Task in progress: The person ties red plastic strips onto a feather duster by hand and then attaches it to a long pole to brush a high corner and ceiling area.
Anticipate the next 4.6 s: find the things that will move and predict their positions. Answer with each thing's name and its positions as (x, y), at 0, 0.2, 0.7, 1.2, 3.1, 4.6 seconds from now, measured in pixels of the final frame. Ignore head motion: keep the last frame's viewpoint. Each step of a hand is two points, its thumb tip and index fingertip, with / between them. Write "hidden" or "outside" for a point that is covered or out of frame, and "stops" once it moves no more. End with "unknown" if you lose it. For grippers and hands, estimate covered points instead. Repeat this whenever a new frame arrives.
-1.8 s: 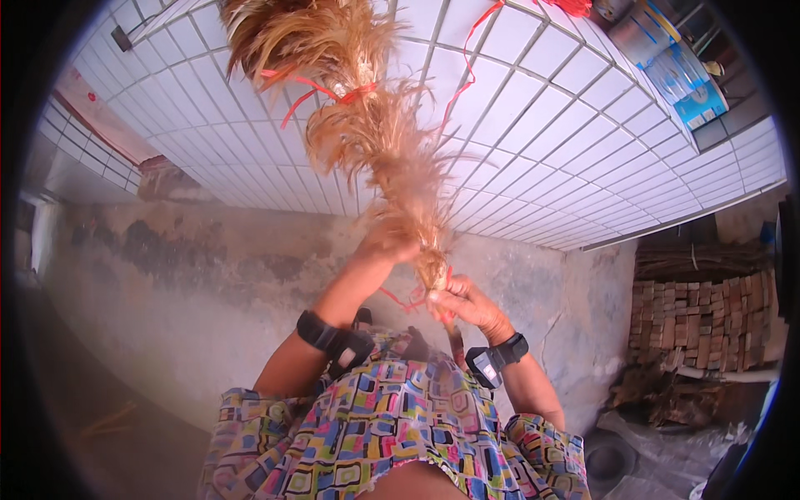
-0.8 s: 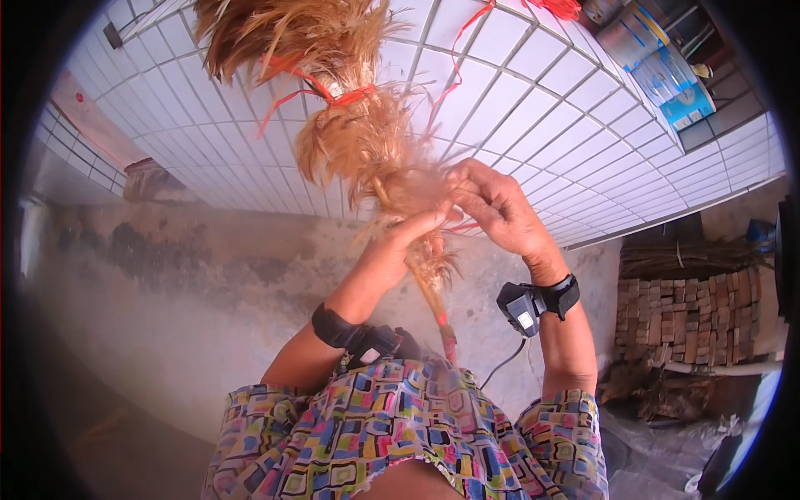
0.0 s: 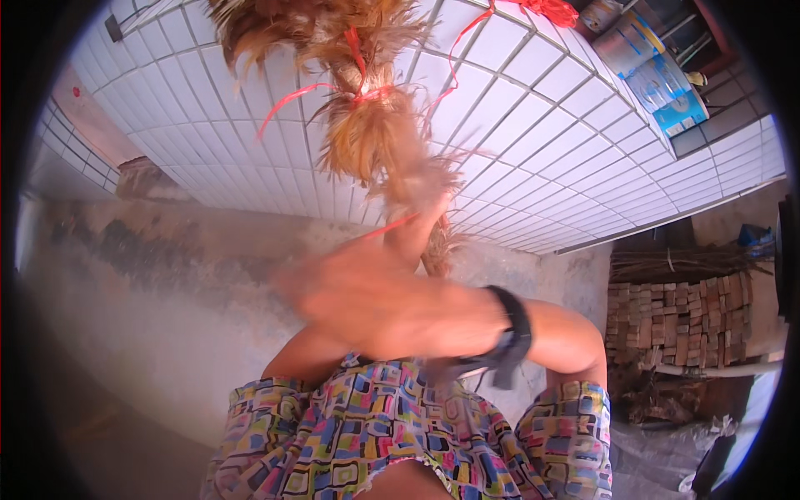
brown feather duster: (385, 137) (400, 134) (432, 150) (409, 145) (461, 173) (432, 195)
red plastic strip: (385, 229) (373, 233) (379, 250) (490, 215) (531, 292) (534, 294)
left hand: (447, 195)/(448, 208) (448, 196)/(457, 223) (450, 235)/(464, 266) (443, 238)/(450, 265) (479, 267)/(473, 307) (505, 341)/(475, 336)
right hand: (305, 306)/(287, 291) (241, 374)/(219, 349) (428, 253)/(423, 240) (509, 206)/(494, 224) (443, 263)/(443, 280) (611, 263)/(588, 312)

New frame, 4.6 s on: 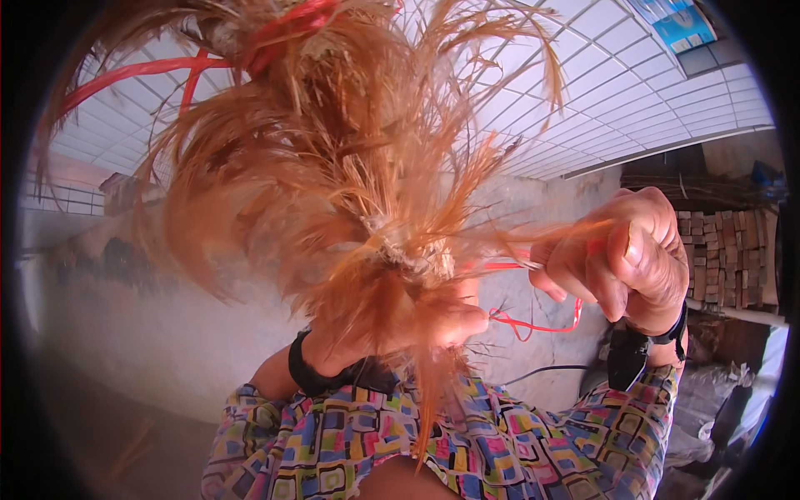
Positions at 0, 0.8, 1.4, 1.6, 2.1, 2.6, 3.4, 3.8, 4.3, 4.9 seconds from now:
brown feather duster: (356, 137) (357, 106) (346, 66) (387, 65) (369, 82) (361, 103) (361, 115) (370, 97) (357, 83) (384, 78)
red plastic strip: (510, 265) (463, 193) (305, 220) (317, 235) (499, 181) (500, 274) (509, 293) (478, 199) (314, 216) (522, 255)
left hand: (479, 323)/(437, 318) (457, 213)/(458, 220) (381, 163)/(415, 223) (408, 196)/(433, 250) (402, 190)/(425, 253) (470, 316)/(456, 312) (477, 328)/(485, 303) (475, 255)/(468, 251) (392, 172)/(423, 218) (410, 227)/(431, 277)
right hand: (634, 231)/(593, 299) (353, 348)/(348, 325) (467, 170)/(451, 143) (412, 227)/(400, 216) (582, 153)/(557, 208) (574, 166)/(586, 270) (600, 240)/(569, 310) (346, 358)/(407, 346) (466, 237)/(459, 225) (472, 199)/(481, 225)

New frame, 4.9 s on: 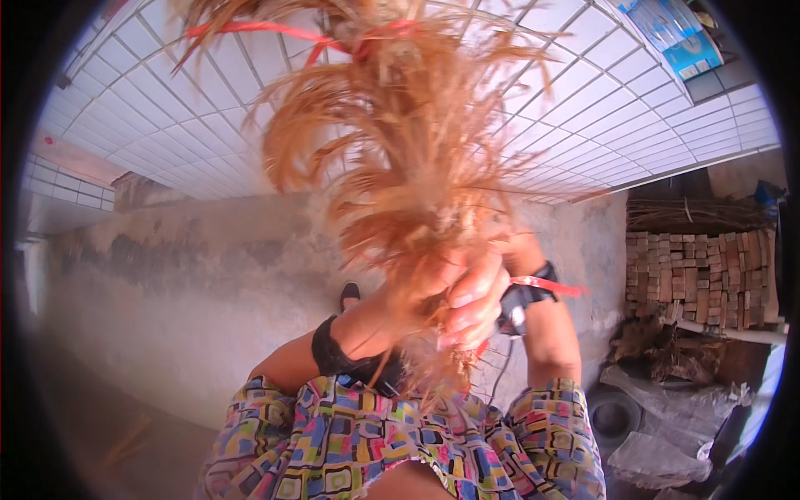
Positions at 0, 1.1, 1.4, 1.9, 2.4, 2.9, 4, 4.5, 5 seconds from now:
brown feather duster: (419, 119) (398, 154) (404, 158) (408, 129) (406, 117) (439, 115) (409, 145) (399, 133) (424, 116)
red plastic strip: (531, 282) (510, 318) (505, 314) (476, 257) (353, 240) (538, 282) (516, 274) (420, 244) (380, 260)
left hand: (439, 258)/(452, 302) (492, 356)/(475, 333) (485, 328)/(490, 316) (464, 252)/(480, 262) (426, 232)/(452, 277) (441, 254)/(464, 303) (489, 321)/(505, 301) (461, 234)/(464, 242) (441, 247)/(462, 290)
right hand: (485, 228)/(492, 253) (578, 272)/(573, 324) (581, 280)/(594, 340) (372, 341)/(386, 322) (595, 189)/(546, 181) (462, 247)/(445, 227) (604, 267)/(576, 319) (382, 319)/(389, 302) (491, 227)/(485, 225)

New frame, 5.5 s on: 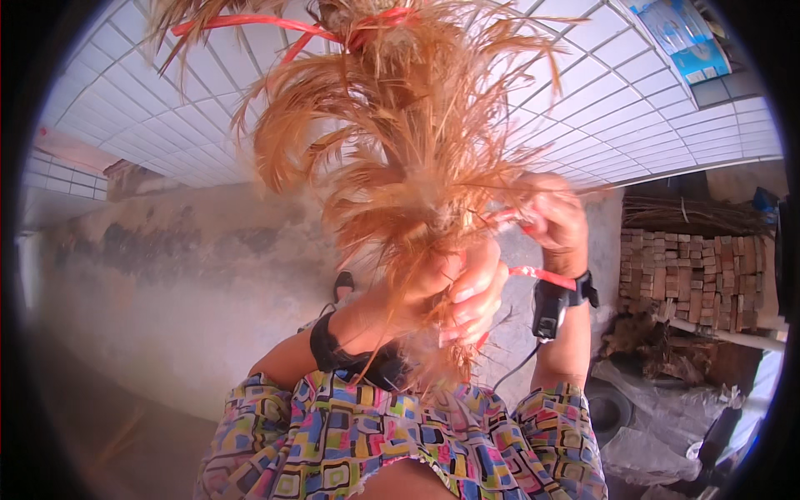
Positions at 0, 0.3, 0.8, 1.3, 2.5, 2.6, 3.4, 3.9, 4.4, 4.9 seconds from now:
brown feather duster: (415, 110) (389, 108) (414, 118) (432, 138) (440, 54) (443, 54) (446, 51) (459, 46) stops
red plastic strip: (519, 269) (502, 232) (524, 233) (515, 261) (510, 137) (505, 144) (499, 202) (523, 212) (495, 139) (506, 139)
left hand: (439, 247)/(457, 300) (419, 223)/(441, 275) (452, 262)/(461, 304) (482, 289)/(461, 313) (464, 108)/(485, 129) (463, 113)/(483, 135) (448, 148)/(437, 128) (479, 150)/(480, 141) (470, 120)/(478, 120) (483, 135)/(485, 130)
right hand: (527, 205)/(526, 238) (563, 262)/(551, 279) (607, 212)/(572, 262) (562, 262)/(529, 300) (549, 126)/(530, 136) (540, 136)/(528, 146) (526, 83)/(521, 137) (535, 107)/(533, 159) (543, 134)/(524, 181) (539, 155)/(520, 198)

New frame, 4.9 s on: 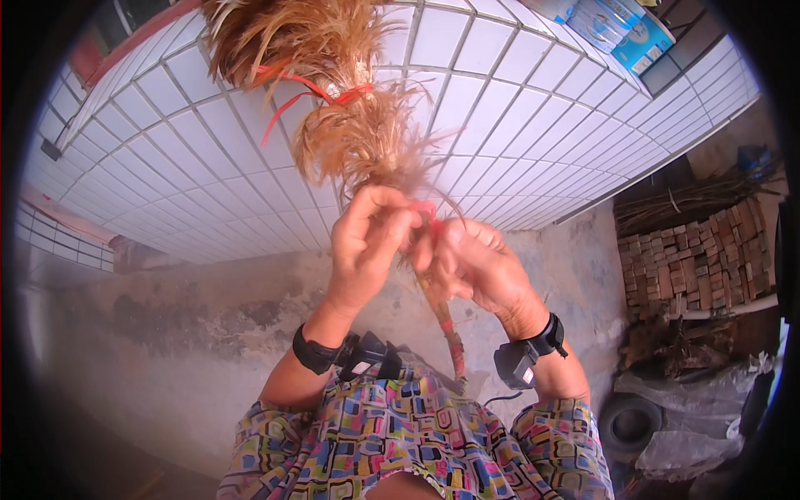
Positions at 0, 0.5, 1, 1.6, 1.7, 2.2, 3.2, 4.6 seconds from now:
brown feather duster: (369, 137) (367, 139) (361, 141) (349, 141) (348, 139) (351, 140) stops
red plastic strip: (425, 212) (420, 215) (402, 213) (399, 243) (395, 242) (393, 250) (384, 222) (383, 218)
left hand: (404, 214)/(407, 208) (417, 227)/(426, 211) (403, 222)/(411, 218) (388, 223)/(395, 216) (388, 217)/(394, 213) (397, 226)/(395, 222) (375, 242)/(374, 232) (328, 208)/(337, 219)
right hand: (456, 220)/(445, 263) (440, 224)/(440, 261) (447, 215)/(432, 201) (411, 228)/(412, 220) (408, 229)/(409, 224) (408, 211)/(402, 226) (419, 192)/(430, 200) (400, 179)/(417, 193)

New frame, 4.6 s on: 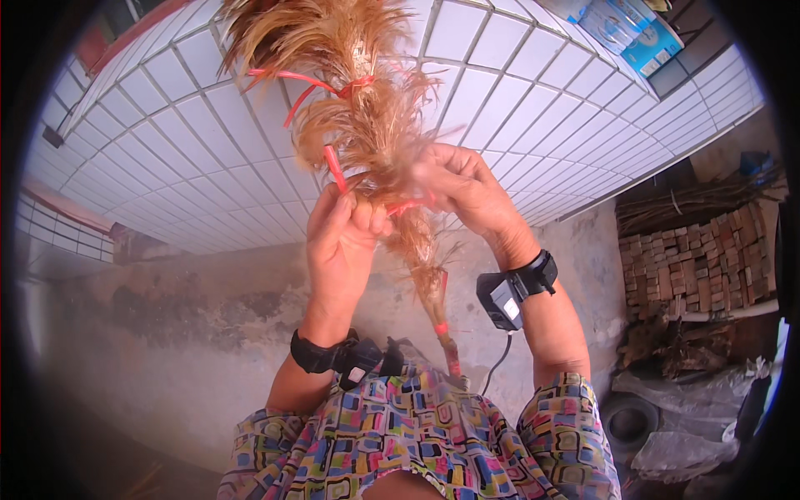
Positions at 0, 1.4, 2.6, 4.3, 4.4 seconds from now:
brown feather duster: (372, 130) (354, 139) (345, 159) (332, 165) (335, 164)
red plastic strip: (400, 206) (379, 211) (382, 257) (364, 234) (364, 235)
left hand: (344, 195)/(354, 206) (374, 222)/(365, 212) (318, 257)/(329, 221) (275, 221)/(314, 223) (279, 218)/(316, 219)
right hand: (418, 168)/(434, 183) (438, 197)/(427, 226) (437, 194)/(473, 257) (402, 175)/(434, 223) (403, 184)/(430, 228)

